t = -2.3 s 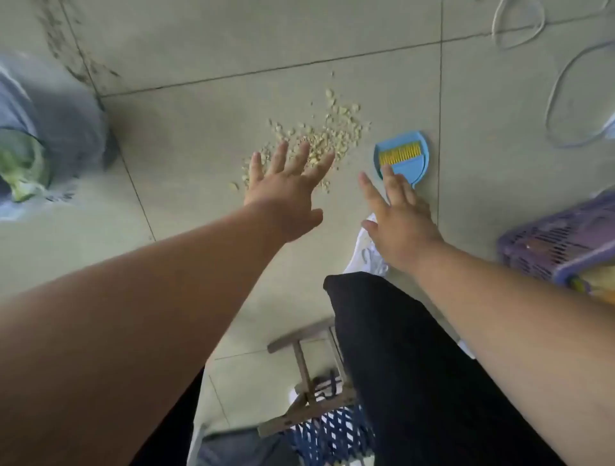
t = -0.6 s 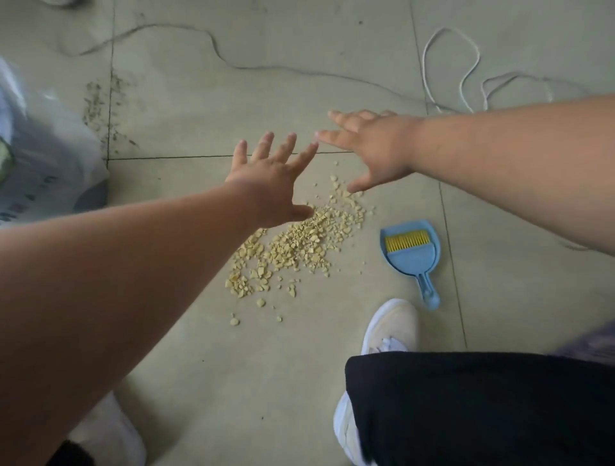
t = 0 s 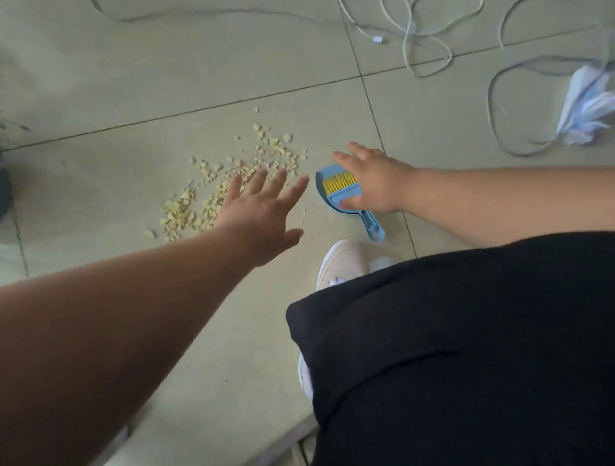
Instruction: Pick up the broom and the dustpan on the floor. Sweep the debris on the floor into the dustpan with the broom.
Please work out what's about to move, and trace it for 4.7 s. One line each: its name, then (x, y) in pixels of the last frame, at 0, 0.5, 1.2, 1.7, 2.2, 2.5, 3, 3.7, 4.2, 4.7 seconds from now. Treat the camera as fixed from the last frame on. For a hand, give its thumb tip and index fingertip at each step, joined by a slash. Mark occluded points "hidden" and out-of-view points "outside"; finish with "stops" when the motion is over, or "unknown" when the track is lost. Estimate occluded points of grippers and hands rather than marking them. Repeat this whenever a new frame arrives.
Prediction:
small blue dustpan: (336, 188) (345, 186) (269, 183) (245, 195) (237, 200) (234, 206) (238, 213) (231, 206) (225, 194) (197, 215)
blue hand broom with yellow bristles: (341, 188) (346, 188) (272, 182) (249, 193) (244, 196) (236, 203) (270, 196) (322, 139) (346, 123) (325, 145)
left hand: (305, 225)/(304, 167) (298, 231)/(296, 180) (279, 191)/(243, 201) (245, 202)/(264, 207) (246, 209)/(264, 216) (245, 217)/(263, 221) (249, 230)/(255, 228) (217, 238)/(224, 234) (214, 231)/(219, 227) (175, 249)/(176, 254)
right hand: (339, 207)/(335, 151) (376, 229)/(340, 195) (292, 218)/(291, 179) (258, 263)/(253, 202) (252, 264)/(237, 222) (246, 275)/(228, 223) (291, 213)/(270, 201) (333, 133)/(335, 106) (353, 111)/(353, 81) (332, 136)/(335, 127)

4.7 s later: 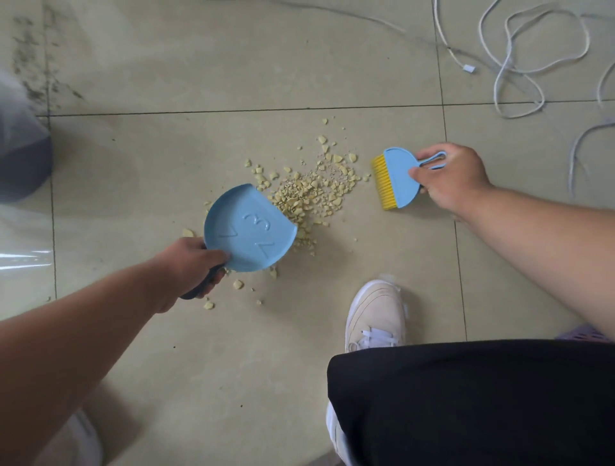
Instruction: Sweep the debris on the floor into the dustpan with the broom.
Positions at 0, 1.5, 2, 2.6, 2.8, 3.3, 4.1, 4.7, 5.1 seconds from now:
small blue dustpan: (248, 229) (254, 265) (249, 280) (250, 276) (251, 278) (268, 248) (295, 188) (270, 200) (246, 202)
blue hand broom with yellow bristles: (397, 178) (401, 201) (363, 242) (392, 197) (364, 204) (390, 141) (332, 155) (377, 119) (300, 150)
pile of pale yellow crumbs: (301, 195) (301, 195) (301, 195) (301, 195) (301, 195) (301, 195) (288, 230) (305, 201) (295, 212)
left hand: (220, 263)/(221, 269) (226, 296)/(224, 304) (218, 309)/(217, 318) (219, 305)/(220, 313) (220, 308)/(223, 316) (241, 280)/(243, 288) (264, 216)/(276, 217) (236, 235)/(246, 242) (216, 238)/(226, 240)
right hand: (411, 172)/(415, 162) (423, 191)/(418, 193) (378, 236)/(387, 243) (407, 198)/(416, 199) (381, 218)/(381, 215) (408, 152)/(415, 151) (344, 171)/(333, 156) (386, 129)/(386, 127) (309, 164)/(299, 150)

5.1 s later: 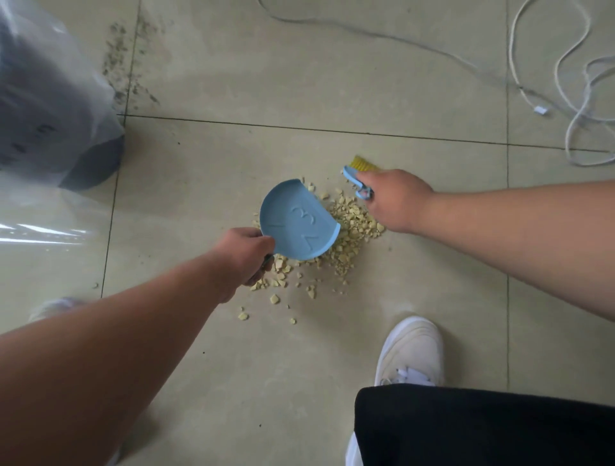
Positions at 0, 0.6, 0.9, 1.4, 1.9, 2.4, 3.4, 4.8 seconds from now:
small blue dustpan: (298, 221) (266, 270) (252, 254) (234, 245) (199, 280) (177, 294) (150, 321) (76, 330)
blue hand broom with yellow bristles: (357, 175) (365, 180) (369, 151) (279, 223) (290, 180) (242, 242) (204, 253) (160, 267)
pile of pale yellow crumbs: (343, 235) (324, 254) (324, 254) (304, 263) (297, 258) (285, 269) (279, 279) (232, 300)
left hand: (264, 252)/(273, 256) (233, 312)/(242, 312) (221, 292)/(230, 295) (199, 277)/(204, 288) (162, 315)/(168, 329) (144, 329)/(146, 347) (116, 358)/(113, 376) (38, 363)/(46, 375)
right hand: (366, 190)/(355, 175) (377, 188)/(367, 180) (378, 158)/(376, 160) (300, 238)/(274, 220) (302, 185)/(294, 175) (269, 248)/(239, 238) (236, 254)/(207, 251) (170, 257)/(166, 255)

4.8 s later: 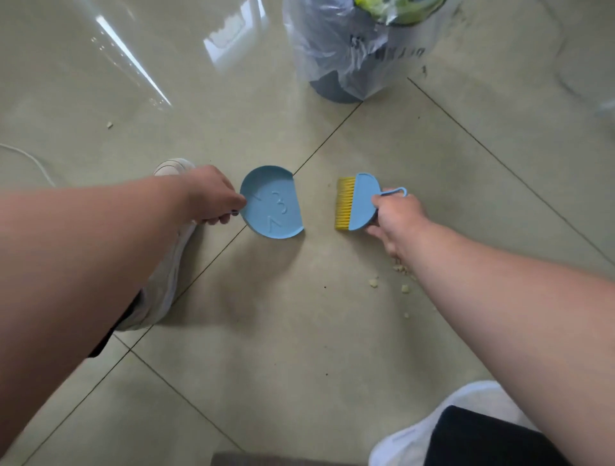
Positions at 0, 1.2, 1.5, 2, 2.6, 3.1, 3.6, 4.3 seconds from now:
small blue dustpan: (272, 202) (334, 263) (343, 264) (357, 290) (344, 222) (351, 225) (336, 227) (369, 247)
blue hand broom with yellow bristles: (358, 202) (392, 289) (408, 284) (414, 315) (414, 215) (418, 227) (440, 235) (447, 260)
pile of pale yellow crumbs: (399, 269) (457, 267) (450, 257) (451, 271) (434, 278) stops
left hand: (234, 205)/(230, 218) (292, 274)/(285, 280) (305, 271)/(297, 277) (319, 297)/(310, 305) (304, 229)/(302, 240) (313, 226)/(308, 237) (298, 232)/(291, 243) (333, 245)/(324, 253)
right hand: (372, 200)/(374, 197) (411, 285)/(407, 275) (429, 283)/(425, 274) (428, 308)/(421, 300) (434, 219)/(439, 212) (435, 235)/(432, 229) (465, 242)/(460, 236) (470, 258)/(472, 252)

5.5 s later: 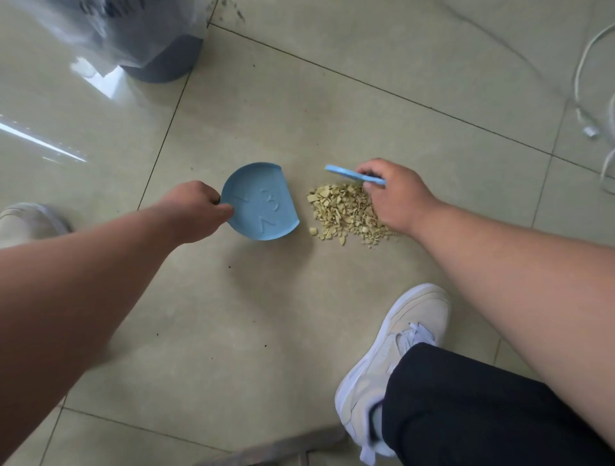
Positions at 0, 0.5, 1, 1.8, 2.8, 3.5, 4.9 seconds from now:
small blue dustpan: (259, 202) (276, 214) (281, 213) (318, 215) (267, 226) (258, 243) (240, 250)
blue hand broom with yellow bristles: (352, 174) (443, 170) (385, 176) (457, 194) (395, 214) (376, 224) (327, 240)
pile of pale yellow crumbs: (349, 210) (361, 212) (354, 210) (373, 215) (345, 215) (340, 218) (331, 204)
left hand: (220, 210)/(207, 223) (230, 225)/(229, 240) (237, 223)/(236, 237) (275, 228)/(270, 240) (218, 239)/(220, 250) (211, 253)/(213, 265) (195, 258)/(192, 272)
right hand: (368, 183)/(355, 177) (458, 183)/(447, 170) (399, 188)/(390, 177) (480, 200)/(468, 189) (413, 216)/(402, 204) (392, 224)/(385, 217) (341, 230)/(341, 224)

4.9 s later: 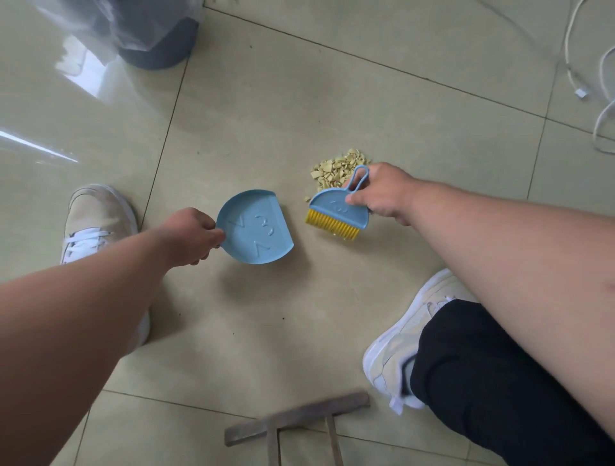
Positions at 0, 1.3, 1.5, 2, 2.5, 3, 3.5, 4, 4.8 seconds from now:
small blue dustpan: (254, 227) (238, 218) (256, 204) (263, 197) (272, 194) (301, 182) (300, 187) (302, 190) (303, 200)
blue hand broom with yellow bristles: (337, 211) (328, 179) (337, 169) (338, 165) (399, 123) (329, 153) (339, 141) (317, 179) (340, 184)
pile of pale yellow crumbs: (341, 173) (351, 186) (351, 186) (351, 186) (351, 186) (341, 178) (347, 180) (321, 188) (320, 203)
left hand: (212, 237)/(210, 251) (198, 230)/(200, 245) (217, 221)/(219, 234) (222, 212)/(223, 227) (235, 210)/(234, 224) (263, 193)/(263, 207) (264, 197)/(259, 210) (268, 201)/(264, 214) (265, 210)/(263, 222)
right hand: (350, 201)/(349, 195) (343, 167)/(346, 169) (355, 157)/(358, 159) (363, 156)/(358, 165) (414, 112)/(416, 123) (338, 170)/(342, 163) (354, 156)/(354, 149) (334, 203)/(333, 192) (354, 206)/(353, 195)

